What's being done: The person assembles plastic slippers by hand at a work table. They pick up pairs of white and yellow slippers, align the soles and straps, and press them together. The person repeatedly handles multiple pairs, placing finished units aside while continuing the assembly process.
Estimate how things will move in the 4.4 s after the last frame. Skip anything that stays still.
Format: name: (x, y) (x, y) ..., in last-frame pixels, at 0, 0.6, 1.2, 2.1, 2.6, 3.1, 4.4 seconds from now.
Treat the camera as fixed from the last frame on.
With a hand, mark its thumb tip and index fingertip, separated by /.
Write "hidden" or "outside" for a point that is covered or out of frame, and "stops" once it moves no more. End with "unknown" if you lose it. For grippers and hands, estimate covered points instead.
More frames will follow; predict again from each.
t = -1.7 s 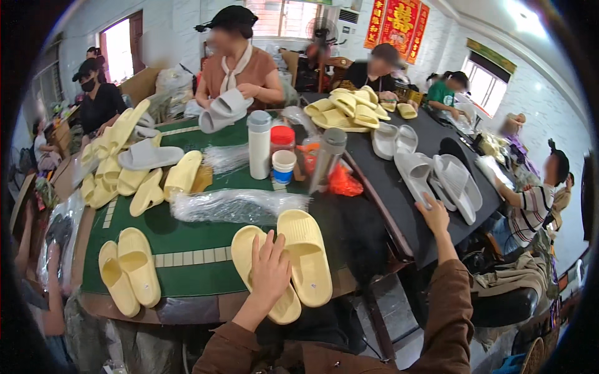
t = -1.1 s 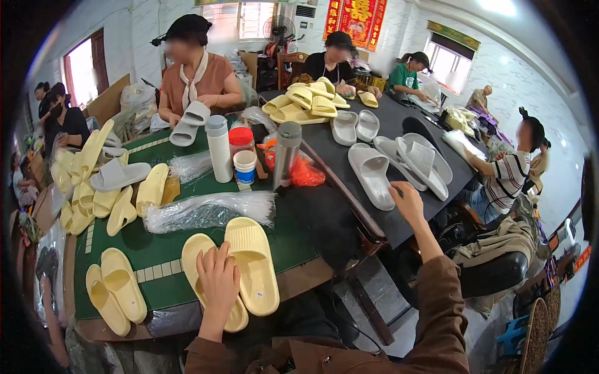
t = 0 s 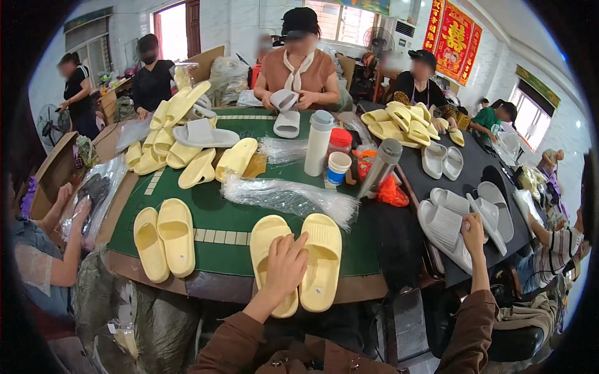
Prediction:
pair of yellow slippers: (297, 262) (297, 262) (297, 262) (290, 262) (271, 263) (264, 260) (186, 236)
pair of light grey slippers: (449, 224) (447, 225) (444, 232) (429, 240) (340, 257) (335, 257) (305, 264)
left hand: (306, 259)/(304, 253) (305, 259)/(302, 254) (302, 275)/(306, 264) (302, 269)/(294, 247) (285, 267)/(277, 248) (272, 266)/(272, 249) (279, 265)/(271, 242)
right hand: (467, 224)/(467, 221) (462, 225)/(465, 224) (450, 229)/(459, 233) (437, 235)/(446, 241) (346, 250)/(357, 258) (337, 257)/(350, 262) (316, 260)/(316, 253)

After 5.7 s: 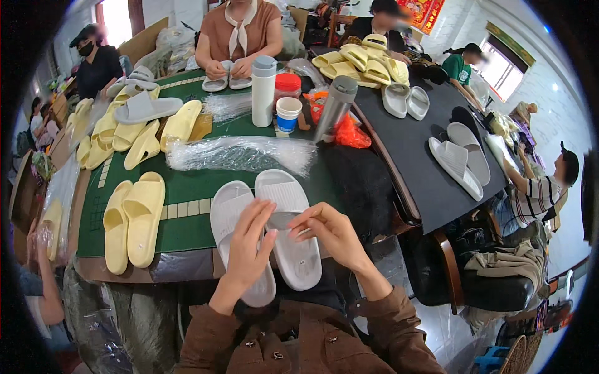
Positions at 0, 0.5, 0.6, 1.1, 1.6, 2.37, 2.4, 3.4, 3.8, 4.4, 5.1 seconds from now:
thin clear plastic loop tie: (284, 224) (304, 244) (302, 241) (337, 225) (305, 236) (268, 250) (268, 250) (269, 277) hidden hidden hidden
left hand: (275, 233)/(275, 207) (271, 265)/(288, 265) (270, 266)/(285, 268) (264, 260)/(272, 263) (183, 238)/(198, 218) (271, 257)/(279, 260) (271, 256)/(279, 258) (241, 265)/(244, 259) (266, 252)/(247, 228) (258, 252)/(248, 254) (288, 239)/(257, 221)
right hand: (310, 220)/(296, 218) (330, 208)/(319, 210) (338, 202)/(329, 203) (395, 186)/(390, 184) (383, 195)/(377, 189) (268, 255)/(267, 247) (269, 252)/(270, 245) (286, 240)/(281, 229) (284, 233)/(283, 217) (277, 218)/(282, 220) (278, 223)/(280, 220)

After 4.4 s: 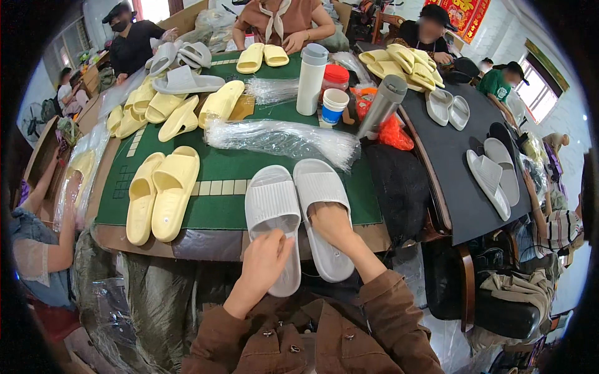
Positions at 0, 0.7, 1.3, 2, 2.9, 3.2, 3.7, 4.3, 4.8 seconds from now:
thin clear plastic loop tie: hidden hidden hidden (313, 169) (287, 172) (289, 172) (284, 170) (295, 172) (296, 171)
left hand: (291, 239)/(280, 241) (322, 230)/(292, 209) (312, 220)/(296, 208) (312, 214)/(298, 212) (312, 217)/(297, 210) (314, 217)/(292, 207) (317, 218)/(293, 201) (315, 221)/(293, 202) (299, 192)/(294, 179)
right hand: (313, 209)/(317, 210) (313, 213)/(314, 210) (311, 212)/(313, 212) (316, 171)/(317, 168) (285, 170)/(289, 171) (288, 169)/(293, 171) (287, 169)/(284, 164) (296, 158)/(297, 164) (296, 163)/(298, 166)

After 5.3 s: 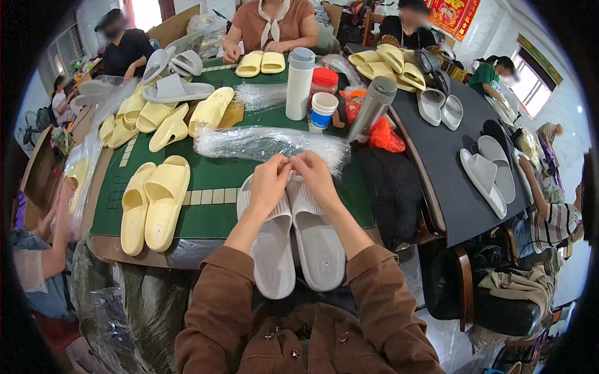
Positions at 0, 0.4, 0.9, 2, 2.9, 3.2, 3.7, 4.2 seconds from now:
left hand: (291, 166)/(289, 163) (282, 166)/(280, 164) (283, 168)/(283, 167) (277, 164)/(277, 165) (284, 168)/(284, 166) (285, 169)/(286, 166) (277, 173)/(277, 170) (280, 173)/(280, 172)
right hand: (293, 157)/(294, 163) (289, 162)/(290, 166) (290, 164)/(291, 166) (292, 165)/(285, 161) (291, 165)/(292, 160) (291, 164)/(290, 160) (440, 143)/(436, 143) (482, 192)/(484, 194)

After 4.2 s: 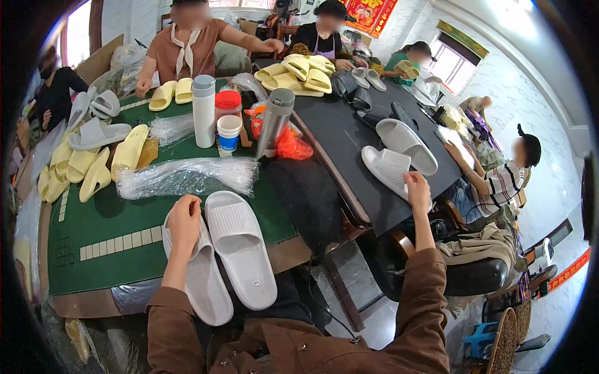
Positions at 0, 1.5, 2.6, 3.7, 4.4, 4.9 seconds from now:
pair of light grey slippers: (220, 254) (220, 254) (218, 255) (69, 265) stops
pair of light grey slippers: (400, 161) (375, 167) (370, 190) (233, 250) (223, 240) (206, 251)
left hand: (197, 202)/(197, 201) (195, 205)/(196, 203) (238, 273)/(229, 251) (88, 264)/(81, 248) (212, 247)/(189, 222) (205, 242)/(198, 224)
right hand: (407, 174)/(410, 176) (383, 160)/(383, 144) (381, 179)/(381, 167) (233, 237)/(232, 221) (256, 211)/(252, 203) (263, 219)/(252, 207)

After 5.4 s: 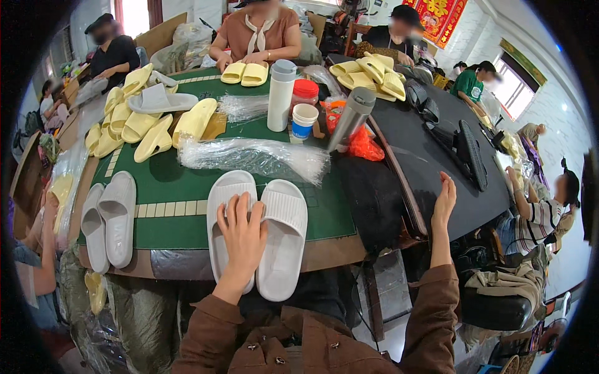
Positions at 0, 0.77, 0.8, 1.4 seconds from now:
left hand: (260, 223)/(258, 206) (225, 221)/(209, 177) unknown

